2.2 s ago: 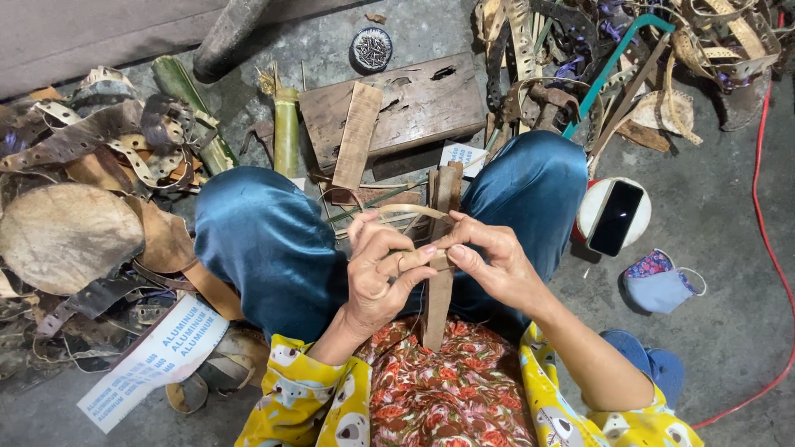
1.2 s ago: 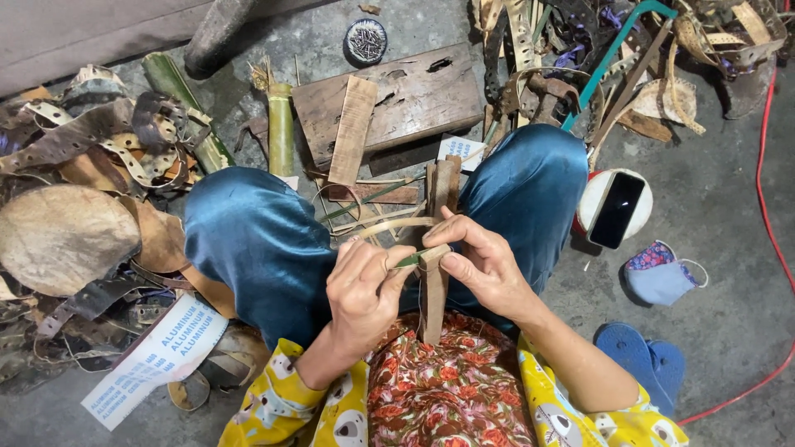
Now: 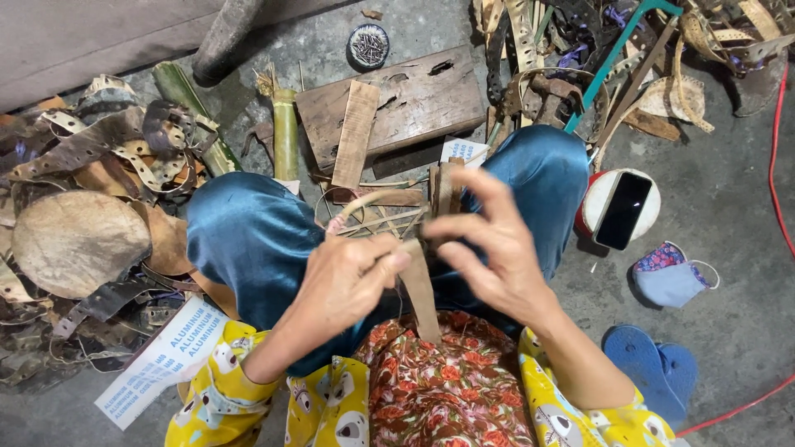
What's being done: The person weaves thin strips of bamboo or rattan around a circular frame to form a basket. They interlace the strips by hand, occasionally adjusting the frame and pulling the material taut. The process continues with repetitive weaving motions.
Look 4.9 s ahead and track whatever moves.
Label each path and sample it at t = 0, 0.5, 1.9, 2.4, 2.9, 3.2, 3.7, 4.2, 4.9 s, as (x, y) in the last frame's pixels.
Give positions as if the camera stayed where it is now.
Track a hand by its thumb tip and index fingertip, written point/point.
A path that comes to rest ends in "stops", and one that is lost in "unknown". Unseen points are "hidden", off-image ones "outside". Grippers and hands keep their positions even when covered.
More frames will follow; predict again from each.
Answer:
bamboo hoop with pink binding: (383, 221) (335, 150) (398, 218) (412, 226) (430, 213) (470, 143) (436, 167) (424, 158) (416, 161)
tapered wooden slat: (420, 293) (418, 202) (443, 289) (449, 302) (460, 292) (473, 239) (462, 249) (426, 266) (426, 256)
thin wire: (399, 298) (512, 267) (477, 238) (484, 252) (474, 265) (465, 276) (469, 290) hidden hidden
left hand: (401, 249)/(408, 270) (351, 171)/(362, 199) (423, 264)/(422, 270) (434, 273)/(414, 284) (457, 296)/(439, 270) (446, 276)/(379, 196) (453, 252)/(475, 197) (430, 219)/(447, 183) (432, 239)/(445, 203)
right hand: (439, 243)/(427, 228) (403, 286)/(405, 256) (529, 198)/(509, 204) (528, 214)/(494, 193) (466, 286)/(455, 260) (509, 245)/(499, 223) (494, 249)/(475, 228) (482, 223)/(443, 190) (476, 230)/(448, 201)

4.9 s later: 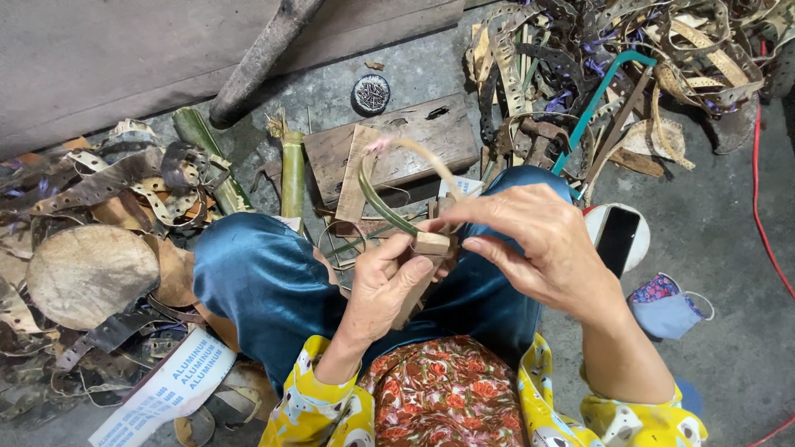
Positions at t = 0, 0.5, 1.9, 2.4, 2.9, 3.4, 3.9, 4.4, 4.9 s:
bamboo hoop with pink binding: (411, 186) (421, 191) (421, 180) (408, 146) (370, 133) (317, 134) (244, 76) (222, 75) (237, 75)
tapered wooden slat: (421, 273) (426, 273) (415, 247) (431, 225) (410, 200) (372, 196) (312, 147) (300, 138) (315, 137)
dark rectangular wooden slat: (444, 217) (444, 217) (444, 217) (444, 217) (444, 217) (444, 217) (444, 217) (444, 217) (424, 234)
thin wire: hidden (491, 273) (531, 269) hidden hidden hidden hidden hidden hidden
left hand: (427, 258)/(438, 226) (438, 266)/(445, 235) (381, 235)/(376, 218) (423, 191)/(423, 187) (384, 165)/(386, 173) (340, 153)/(346, 168) (276, 127)/(283, 122) (260, 122)/(265, 116) (273, 119)/(277, 116)
right hand: (464, 246)/(439, 221) (449, 245)/(450, 249) (435, 234)/(441, 231) (450, 172)/(434, 146) (549, 164)/(519, 142) (470, 307)/(455, 310) (415, 239)/(403, 230) (424, 230)/(408, 210) (443, 235)/(466, 223)

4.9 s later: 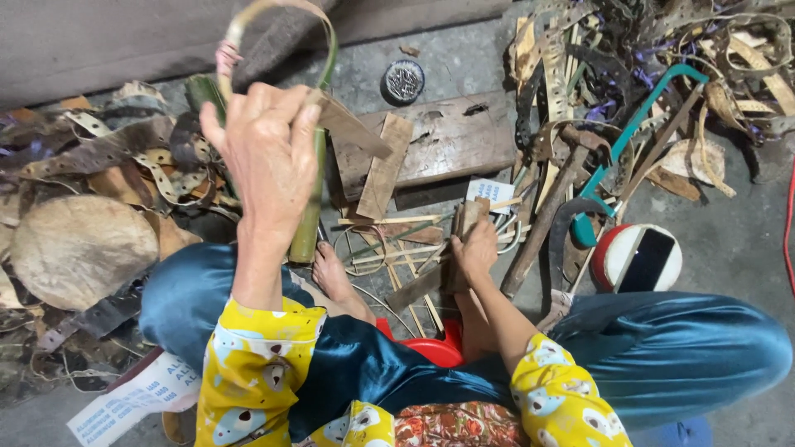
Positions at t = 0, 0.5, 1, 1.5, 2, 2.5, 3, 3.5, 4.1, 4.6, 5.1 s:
bamboo hoop with pink binding: (277, 50) (330, 84) (332, 75) (388, 148) (395, 151) (388, 166) (373, 181) (377, 168) (382, 158) (360, 162) (407, 183)
tapered wooden slat: (352, 125) (395, 166) (392, 164) (418, 225) (409, 208) (397, 219) (394, 237) (409, 238) (396, 230) (413, 233) (443, 279)
dark rectangular wooden slat: (465, 242) (608, 217) (741, 307) (472, 242) (463, 225) (445, 231) (439, 238) (430, 231) (449, 222) (486, 232) (498, 239)
left hand: (310, 102)/(313, 99) (329, 126)/(335, 106) (337, 121)/(349, 110) (385, 205)/(392, 188) (393, 202)/(398, 183) (355, 204)/(392, 184) (375, 227)/(399, 200) (408, 234)/(409, 202) (417, 251)/(414, 195) (368, 213)/(386, 185) (407, 231)/(430, 214)
right hand: (454, 236)/(478, 226) (613, 202)/(618, 204) outside (452, 212)/(452, 212) (427, 227)/(445, 224) (437, 237)/(453, 224) (443, 246)/(458, 231) (436, 239)/(451, 226) (440, 236)/(456, 229) (478, 215)/(475, 212) (445, 234)/(442, 208)

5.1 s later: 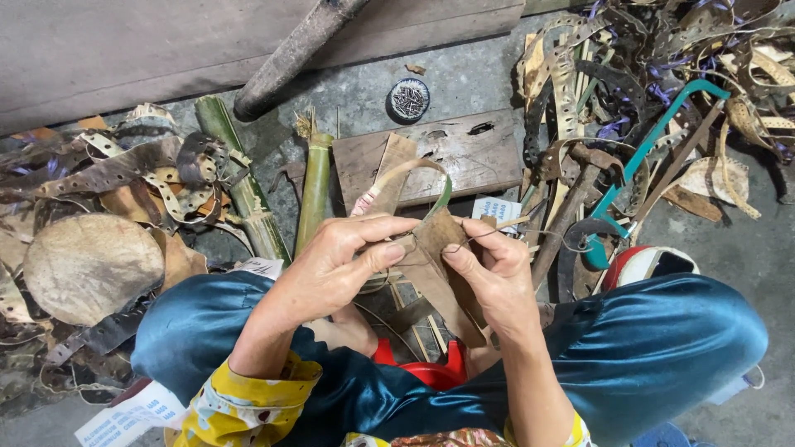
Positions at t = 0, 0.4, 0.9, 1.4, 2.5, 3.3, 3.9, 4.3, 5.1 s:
bamboo hoop with pink binding: (404, 196) (390, 200) (394, 202) (357, 184) (294, 132) (290, 101) (291, 110) (290, 109) (372, 157)
tapered wooden slat: (439, 293) (428, 296) (424, 298) (414, 275) (372, 199) (378, 160) (376, 170) (375, 169) (429, 247)
dark rectangular wooden slat: (452, 267) (443, 269) (442, 272) (485, 246) (528, 231) (490, 287) (482, 262) (484, 257) (477, 269)
short brown wood piece: (487, 228) (487, 228) (487, 228) (487, 228) (487, 228) (487, 228) (484, 227) (479, 229) (459, 232)
left hand: (402, 244)/(427, 227) (415, 247)/(417, 224) (402, 241)/(410, 229) (350, 191)/(358, 187) (317, 150)/(319, 146) (313, 123)/(310, 118) (307, 132)/(306, 127) (304, 132)/(305, 129) (362, 178)/(364, 161)
right hand: (443, 247)/(441, 220) (427, 247)/(425, 222) (424, 252)/(421, 229) (489, 197)/(465, 198) (522, 198)/(499, 183) (450, 271)/(481, 258) (482, 230)/(480, 231) (479, 229)/(481, 233) (497, 205)/(494, 196)

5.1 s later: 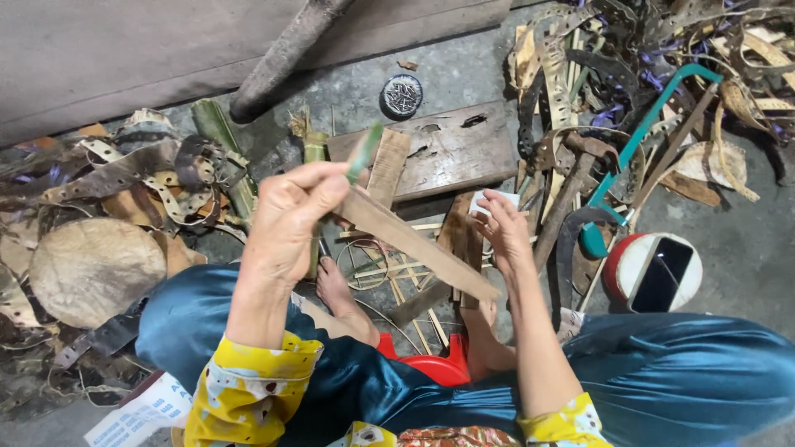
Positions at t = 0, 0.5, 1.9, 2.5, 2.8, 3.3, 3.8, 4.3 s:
bamboo hoop with pink binding: (358, 158) (395, 181) (357, 182) (307, 195) (292, 196) (286, 196) (292, 175) (287, 159)
tapered wooden slat: (417, 245) (434, 268) (448, 240) (510, 212) (516, 211) (541, 189) (525, 173) (521, 177)
left hand: (348, 179)/(351, 162) (402, 259)/(412, 222) (374, 212)/(375, 166) (282, 180)/(271, 154) (260, 181)/(253, 162) (247, 181)/(243, 164) (259, 161)/(255, 146) (253, 147)/(245, 135)
right hand: (491, 201)/(487, 193) (449, 297)/(426, 263) (477, 262)/(462, 235) (502, 219)/(502, 214) (514, 216)/(511, 210) (540, 205)/(540, 205) (567, 134)/(563, 126) (546, 121)/(557, 106)

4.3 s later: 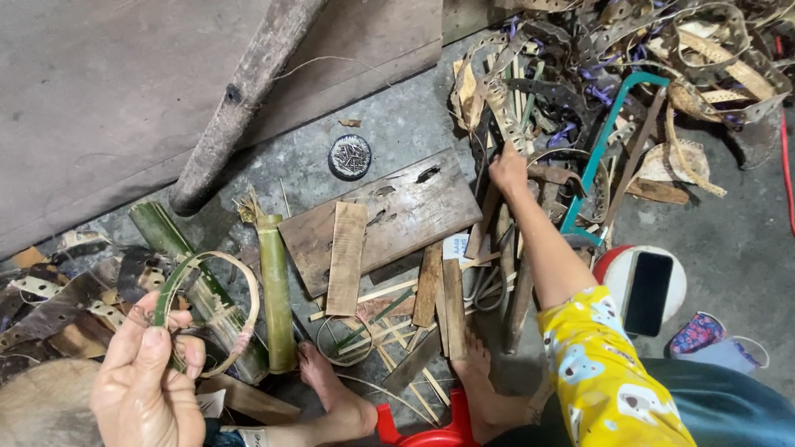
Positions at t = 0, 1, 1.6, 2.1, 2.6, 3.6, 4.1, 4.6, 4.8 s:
bamboo hoop with pink binding: (209, 314) (227, 288) (176, 331) (218, 369) (257, 376) (257, 375) (227, 413) (249, 403) (249, 410)
tapered wooden slat: (484, 219) hidden (468, 242) stops
pale wide bamboo slat: hidden hidden (478, 123) (496, 189) (467, 342) (396, 356) (424, 347) (410, 357) (410, 366)
long thin cord: (317, 61) hidden (286, 74) (377, 205) (357, 227) outside outside outside outside
left hand: (159, 326)/(155, 298) (199, 308)/(189, 282) (132, 340)/(129, 309) (166, 380)/(165, 334) (190, 401)/(213, 337) (254, 418)/(244, 362) outside outside/(270, 425) outside/(270, 430)
right hand: (498, 157)/(507, 139) (478, 133)/(488, 140) (530, 104)/(506, 96) (586, 199)/(542, 173) (532, 340)/(516, 344) (458, 404)/(443, 371) (469, 377)/(456, 352) (461, 385)/(449, 361) (460, 404)/(441, 352)

